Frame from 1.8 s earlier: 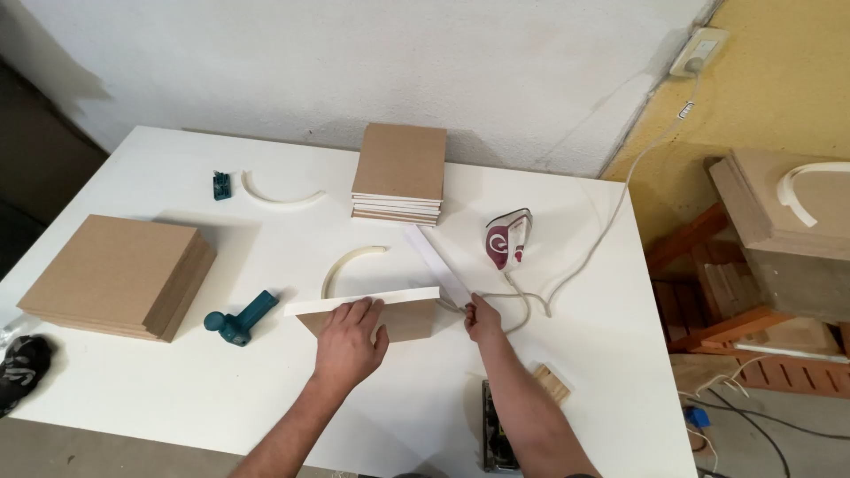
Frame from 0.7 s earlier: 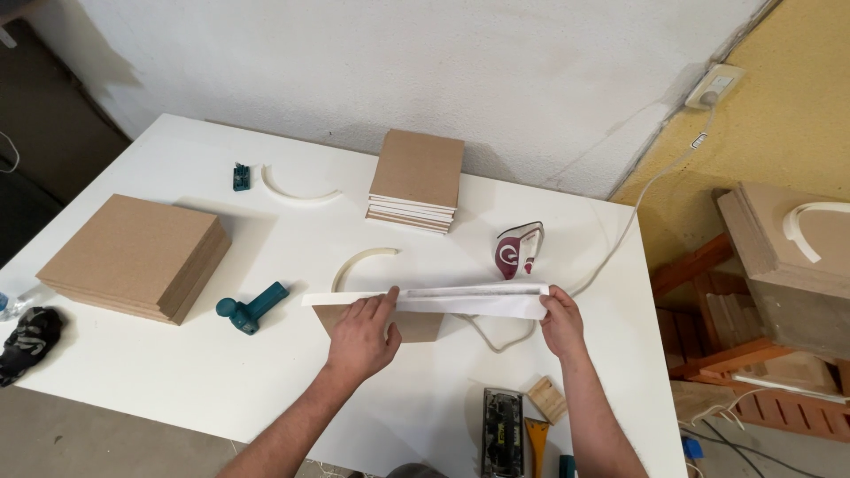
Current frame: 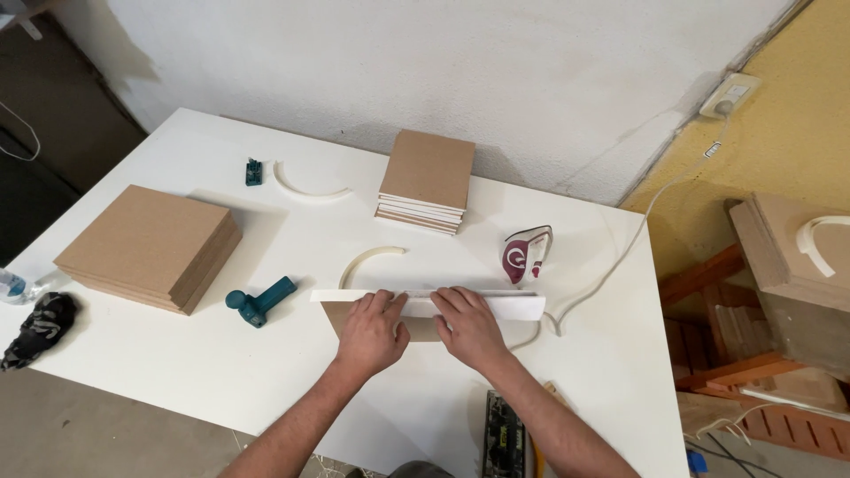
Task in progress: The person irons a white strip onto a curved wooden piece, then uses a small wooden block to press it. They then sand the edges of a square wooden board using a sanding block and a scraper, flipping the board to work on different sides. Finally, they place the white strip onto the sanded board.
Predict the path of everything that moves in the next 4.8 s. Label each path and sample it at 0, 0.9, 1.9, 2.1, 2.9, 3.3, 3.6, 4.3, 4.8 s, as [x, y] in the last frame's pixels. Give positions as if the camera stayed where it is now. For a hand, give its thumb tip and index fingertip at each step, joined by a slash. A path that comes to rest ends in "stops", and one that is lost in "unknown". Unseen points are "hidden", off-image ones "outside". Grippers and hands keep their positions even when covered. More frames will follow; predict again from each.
MDF board with white edge band: [414, 323] [382, 322] [386, 321] [387, 321] [387, 319] [387, 319] [387, 320] [402, 319] [399, 321]
folded white paper strip: [467, 304] [389, 303] [390, 294] [390, 293] [387, 293] [386, 294] [394, 297] stops
left hand: [399, 327]/[404, 299] [297, 295]/[309, 282] [333, 303]/[344, 295] [333, 303]/[338, 293] [324, 303]/[327, 292] [324, 304]/[326, 294] [353, 302]/[355, 294] [386, 306]/[391, 304] [387, 306]/[393, 305]
right hand: [438, 316]/[431, 297] [352, 319]/[350, 294] [445, 303]/[441, 296] [445, 300]/[441, 295] [446, 300]/[440, 294] [447, 300]/[441, 292] [446, 304]/[441, 297] [520, 284]/[542, 281] [521, 236]/[529, 247]

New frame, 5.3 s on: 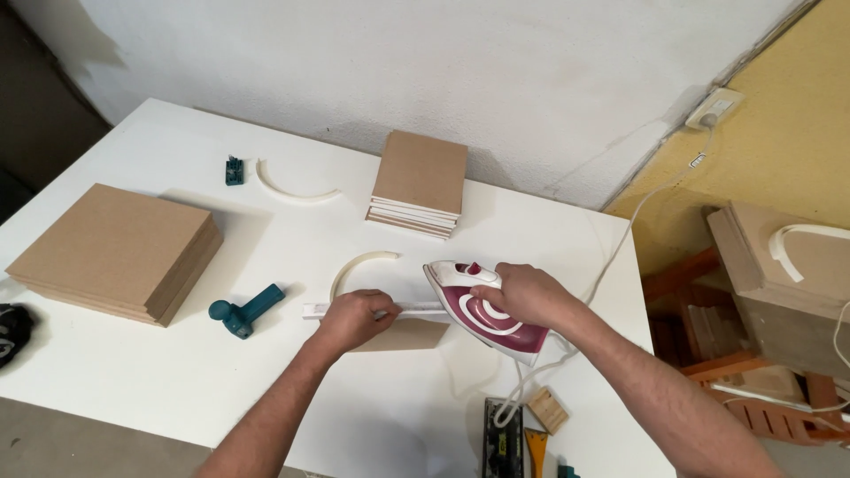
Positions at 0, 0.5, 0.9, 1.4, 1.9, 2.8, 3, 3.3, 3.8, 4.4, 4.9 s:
MDF board with white edge band: [396, 335] [395, 335] [393, 337] [374, 337] [366, 339] [351, 347] [357, 347] [366, 340] [382, 334] [370, 336] [351, 341]
folded white paper strip: [396, 309] [399, 311] [393, 314] [375, 315] [363, 314] [355, 315] [353, 315] [350, 316] [384, 311] [351, 309] [323, 307]
purple and white clothes iron: [486, 309] [467, 308] [445, 310] [446, 313] [410, 317] [312, 327] [331, 323] [408, 318] [485, 315] [417, 319] [349, 319]
left hand: [390, 319]/[394, 317] [389, 322]/[394, 319] [388, 322]/[393, 318] [327, 328]/[320, 293] [331, 327]/[329, 313] [337, 326]/[336, 312] [334, 327]/[333, 313] [332, 327]/[330, 314] [331, 323]/[327, 310] stops
right hand: [477, 290]/[501, 292] [462, 290]/[487, 292] [439, 295]/[467, 293] [435, 298]/[467, 294] [402, 302]/[437, 296] [308, 313]/[349, 296] [325, 313]/[365, 292] [400, 308]/[433, 292] [473, 307]/[503, 298] [403, 308]/[436, 297] [338, 307]/[380, 290]

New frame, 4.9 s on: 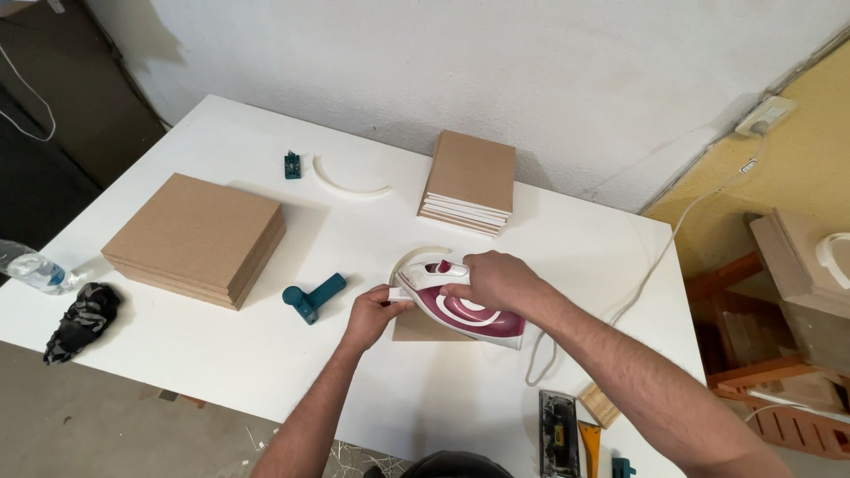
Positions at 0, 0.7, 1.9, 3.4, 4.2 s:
MDF board with white edge band: [428, 328] [433, 334] [446, 324] [449, 324] [442, 330]
folded white paper strip: [401, 295] hidden [425, 298] [446, 300] [408, 300]
purple and white clothes iron: [461, 301] [443, 302] [500, 293] [539, 298] [475, 298]
right hand: [442, 292]/[472, 278] [422, 292]/[448, 276] [483, 286]/[506, 271] [521, 290]/[540, 278] [450, 293]/[474, 273]

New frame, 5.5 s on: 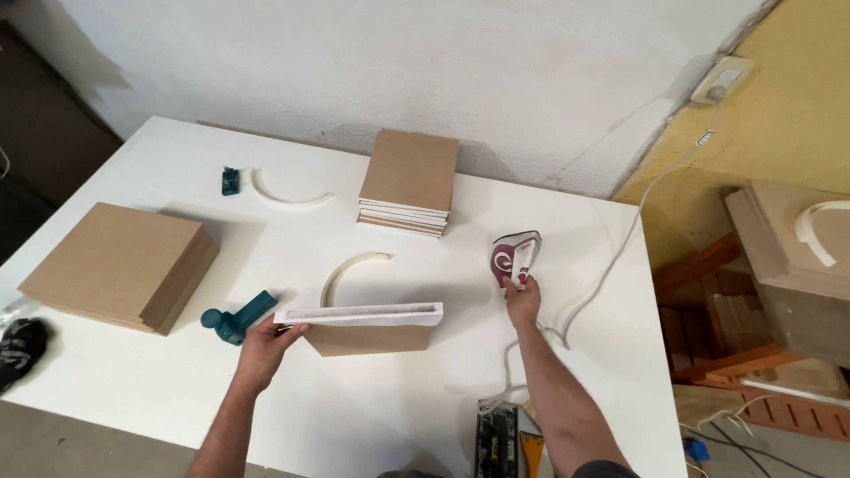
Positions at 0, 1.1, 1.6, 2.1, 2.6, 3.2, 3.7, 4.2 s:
MDF board with white edge band: [372, 336] [366, 330] [361, 323] [370, 331] [363, 331] [377, 337] [353, 332] [368, 332]
folded white paper strip: [361, 315] [467, 311] [427, 273] stops
small wooden block: hidden hidden [539, 407] [467, 306] [417, 304] [298, 314] [391, 316] [448, 303]
left hand: [306, 326]/[307, 317] [302, 304]/[302, 302] [331, 321]/[318, 304] [342, 331]/[331, 324] [342, 332]/[331, 325] [349, 329]/[344, 314] [341, 330]/[331, 325] [338, 332]/[327, 326]
right hand: [507, 277]/[512, 286] [511, 349]/[508, 358] [524, 422]/[550, 401] [457, 335]/[454, 288] [410, 332]/[405, 294] [272, 349]/[287, 299] [380, 333]/[381, 296] [442, 330]/[440, 290]

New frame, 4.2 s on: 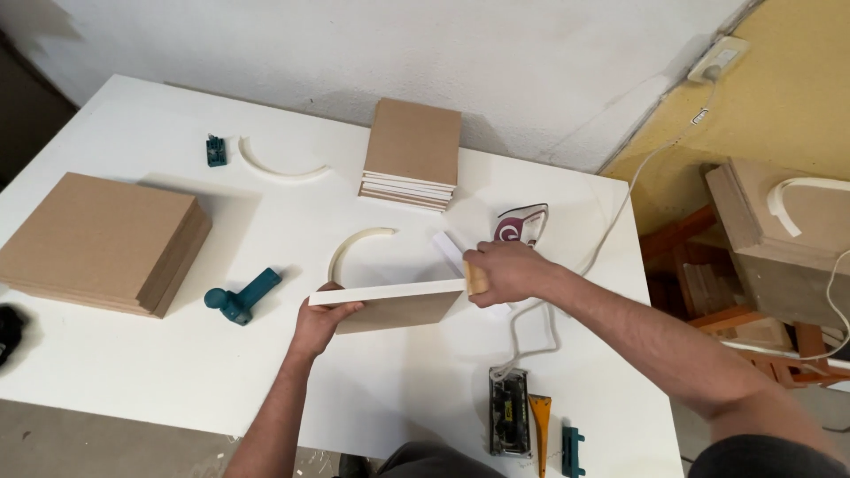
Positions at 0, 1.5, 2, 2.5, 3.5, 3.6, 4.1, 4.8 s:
MDF board with white edge band: [396, 307] [385, 311] [389, 308] [379, 321] [397, 307] [394, 307] [387, 309] [385, 312]
small wooden block: [474, 276] [442, 292] [452, 285] [316, 300] [596, 394] [592, 389] [600, 406] [600, 406]
teal end cutter with handle: [240, 297] [240, 297] [240, 297] [240, 297] [240, 297] [240, 297] [237, 297] [235, 272]
left hand: [367, 308]/[352, 302] [364, 312]/[351, 307] [364, 310]/[350, 303] [361, 313]/[350, 298] [355, 309]/[344, 301] [349, 312]/[339, 305] [286, 307]/[260, 285] [235, 303]/[242, 299]
right hand: [476, 302]/[468, 263] [444, 308]/[440, 273] [453, 308]/[447, 272] [313, 328]/[310, 285] [581, 388]/[615, 388] [576, 378]/[615, 377] [441, 305]/[444, 299] [442, 313]/[442, 303]

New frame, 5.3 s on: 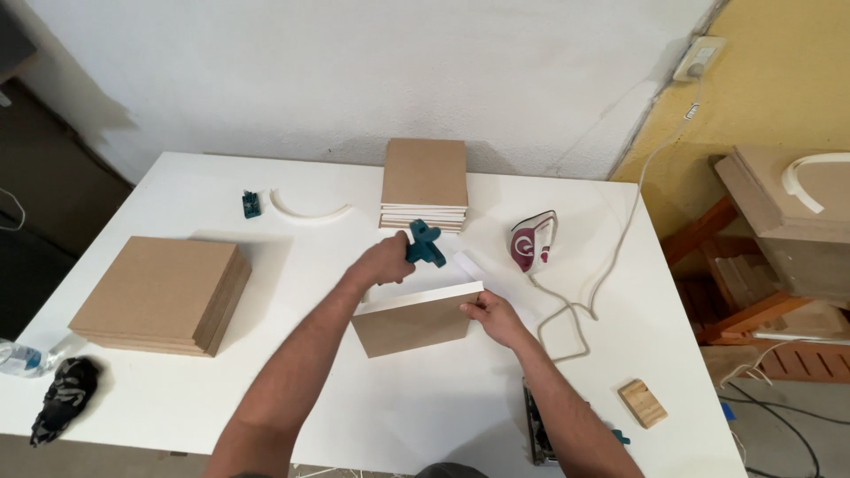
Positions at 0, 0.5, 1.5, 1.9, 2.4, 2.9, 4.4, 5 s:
MDF board with white edge band: [417, 320] [428, 321] [426, 327] [428, 323] [433, 322] [437, 322] [430, 314] [422, 317]
teal end cutter with handle: [424, 244] [469, 260] [478, 283] [479, 281] [496, 269] [474, 269] [346, 320] [347, 310]
left hand: [412, 269]/[407, 254] [465, 279]/[451, 272] [458, 299]/[452, 288] [460, 298]/[454, 288] [479, 286]/[474, 272] [482, 283]/[471, 253] [358, 327]/[359, 317] [354, 332]/[359, 318]
right hand: [463, 306]/[463, 300] [464, 307]/[464, 306] [479, 302]/[479, 299] [480, 279]/[481, 296] [505, 286]/[491, 285] [476, 284]/[474, 260] [372, 336]/[372, 312] [369, 325]/[378, 305]

